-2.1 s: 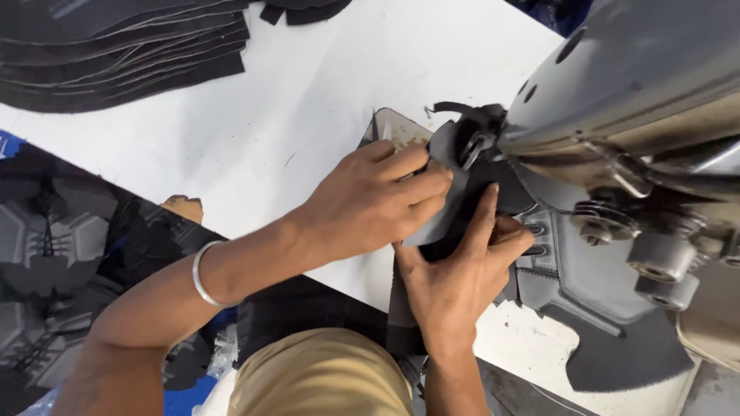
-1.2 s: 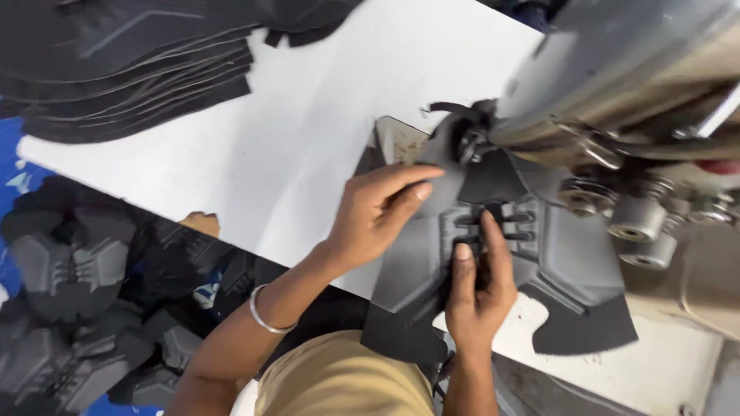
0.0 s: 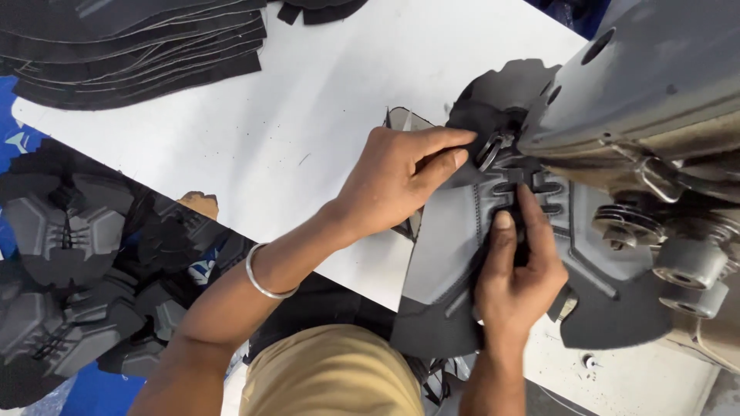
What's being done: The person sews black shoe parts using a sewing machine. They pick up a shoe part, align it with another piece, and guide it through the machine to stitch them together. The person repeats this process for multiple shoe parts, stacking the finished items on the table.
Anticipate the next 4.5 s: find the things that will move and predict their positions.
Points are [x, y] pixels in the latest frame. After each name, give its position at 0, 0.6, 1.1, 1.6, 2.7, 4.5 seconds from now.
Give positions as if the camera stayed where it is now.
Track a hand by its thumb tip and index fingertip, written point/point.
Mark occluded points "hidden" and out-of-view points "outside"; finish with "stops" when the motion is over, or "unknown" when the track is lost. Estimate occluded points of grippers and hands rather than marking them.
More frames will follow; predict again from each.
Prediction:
black shoe upper with grey toe cap: [517, 196] [522, 163] [518, 89] [491, 40] [441, 118] [441, 118]
left hand: [462, 159]/[472, 137] [473, 161]/[478, 119] [433, 87]/[383, 17] [421, 78]/[405, 12] [360, 89]/[368, 81] outside
right hand: [507, 216]/[529, 190] [541, 170]/[548, 153] [624, 170]/[650, 142] [466, 281]/[475, 279] [458, 286]/[471, 280] unknown

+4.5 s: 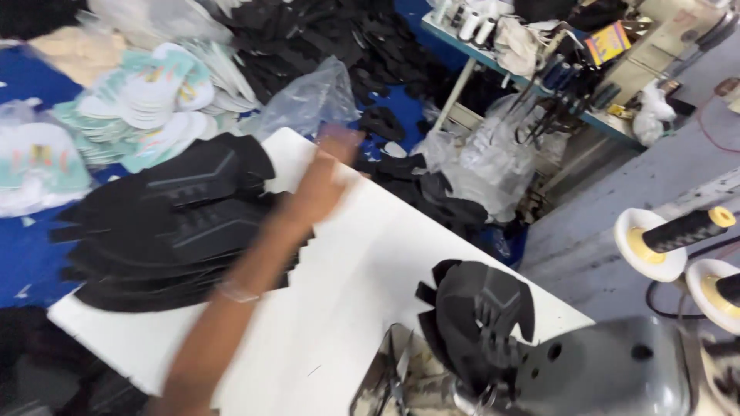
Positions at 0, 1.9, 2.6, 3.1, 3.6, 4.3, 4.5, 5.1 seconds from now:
black shoe upper with moulded laces: [179, 208] outside outside outside outside outside outside outside
left hand: [350, 177]/[336, 135] outside outside outside outside outside outside outside

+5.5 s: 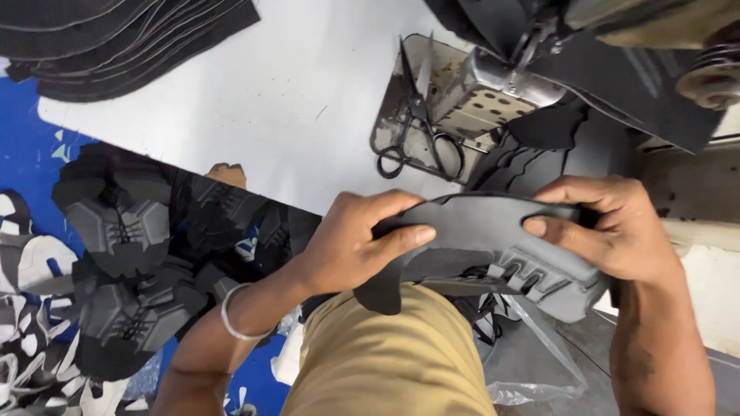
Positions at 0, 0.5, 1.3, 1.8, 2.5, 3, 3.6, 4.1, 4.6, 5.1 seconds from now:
black shoe upper with grey toe cap: [520, 29] [520, 29] [520, 29] [520, 29] [520, 29] [520, 29] outside outside outside hidden
black shoe upper with moulded laces: [503, 275] [501, 308] [466, 117] [490, 127] [519, 68] [529, 61] [514, 46] [514, 46] [514, 46] [513, 86]
grey curved toe cap piece: [457, 225] [449, 259] [376, 122] [390, 129] [436, 137] [458, 132] [464, 91] [464, 91] [464, 91] [445, 137]
black-handled scissors: [416, 113] [416, 113] [416, 113] [416, 113] [416, 113] [416, 113] [416, 113] [443, 143] [400, 112] [370, 79]
left hand: [431, 236]/[425, 212] [421, 267]/[422, 245] [451, 89]/[485, 58] [459, 77]/[493, 41] [468, 73]/[476, 18] [467, 98]/[474, 59] [400, 57]/[363, 3] [375, 48]/[375, 34] [382, 4]/outside [434, 107]/[445, 90]
right hand: [536, 229]/[536, 214] [526, 251]/[527, 234] [572, 52]/[596, 39] [610, 72]/[628, 56] [529, 172]/[501, 111] [548, 167]/[507, 106] [424, 172]/[451, 144] [430, 177]/[440, 148] [402, 127]/[428, 97] [500, 278]/[490, 249]

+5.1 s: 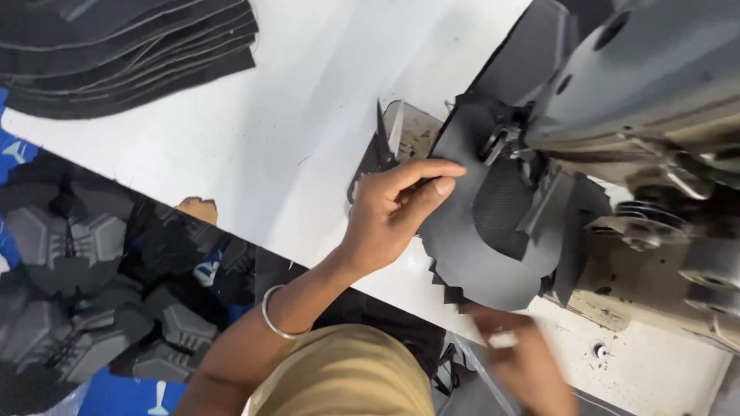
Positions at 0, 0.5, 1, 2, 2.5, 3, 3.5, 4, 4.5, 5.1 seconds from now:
black shoe upper with moulded laces: [538, 196] [531, 184] [537, 187] [542, 174] [547, 180] [553, 185] [552, 193] [551, 195] [570, 203] [572, 213]
grey curved toe cap piece: [457, 214] [462, 214] [471, 213] [477, 185] [478, 185] [474, 183] [479, 180] [476, 170] [473, 159] [475, 157]
left hand: [450, 186]/[460, 170] [458, 194]/[466, 174] [467, 193]/[479, 166] [472, 191]/[466, 162] [472, 199]/[471, 170] [454, 211]/[467, 171] [461, 201]/[471, 190] [453, 211]/[461, 198] [454, 203]/[462, 188] [454, 200]/[458, 192]
right hand: [480, 341]/[472, 311] [513, 243]/[517, 183] [559, 264]/[513, 196] [560, 235]/[515, 173] [546, 244]/[519, 174] [518, 251]/[524, 179] [519, 254]/[529, 172] [503, 271]/[521, 180] [476, 260]/[519, 178] [459, 265]/[522, 183]

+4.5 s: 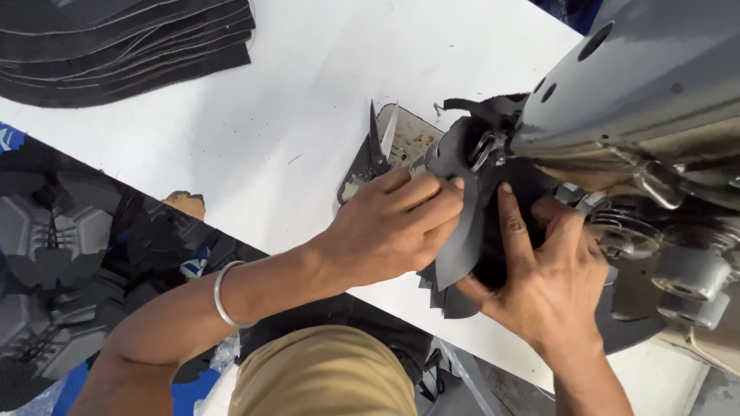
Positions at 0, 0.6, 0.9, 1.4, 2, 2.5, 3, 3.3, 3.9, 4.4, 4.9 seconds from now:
black shoe upper with moulded laces: [549, 214] [551, 223] [547, 227] [536, 238] [514, 250] [509, 245] [513, 250] [512, 247] [511, 193] [535, 113] [537, 55]
grey curved toe cap piece: [460, 168] [462, 165] [461, 157] [458, 154] [464, 135] [472, 141] [481, 147] [484, 143] [509, 78] [488, 16] outside
left hand: [439, 210]/[447, 196] [439, 207]/[443, 200] [433, 207]/[443, 196] [437, 200]/[451, 188] [427, 184]/[453, 171] [434, 195]/[414, 201] [437, 206]/[446, 187] [442, 207]/[458, 188] [471, 174]/[478, 148] [475, 148]/[471, 112] [442, 51]/outside
right hand: [461, 268]/[504, 187] [444, 272]/[508, 193] [428, 266]/[505, 191] [413, 249]/[508, 192] [408, 243]/[506, 193] [477, 257]/[504, 226] [476, 267]/[507, 238] [477, 268]/[508, 240] [534, 204]/[550, 168] [597, 148]/[604, 124] [557, 276]/[563, 264]

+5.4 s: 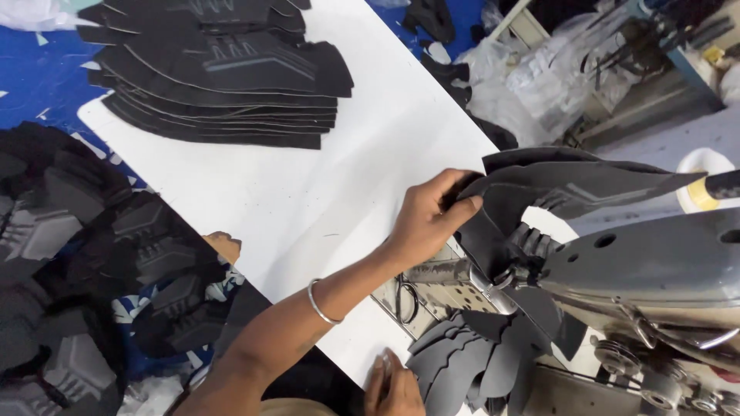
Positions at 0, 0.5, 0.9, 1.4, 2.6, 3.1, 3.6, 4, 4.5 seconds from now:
black shoe upper with moulded laces: [532, 225] [532, 220] [525, 209] [562, 291] stops
black shoe upper with moulded laces: [220, 40] [220, 40] [220, 40] [220, 40] [286, 44] [378, 192] [477, 403] [473, 389] [489, 381]
grey curved toe cap piece: [491, 191] [489, 180] [479, 172] [527, 185] stops
grey curved toe cap piece: hidden hidden hidden hidden hidden hidden hidden [467, 394] [444, 361]
left hand: [478, 201]/[481, 184] [476, 188]/[467, 193] [459, 189]/[464, 173] [362, 217]/[361, 205] [210, 30]/[195, 13] [345, 150]/[346, 128] [432, 344]/[423, 331] [418, 343]/[406, 344] [400, 344]/[404, 338]
right hand: [383, 360]/[391, 353] [385, 357]/[394, 351] [381, 358]/[390, 351] [431, 370]/[437, 357] unknown

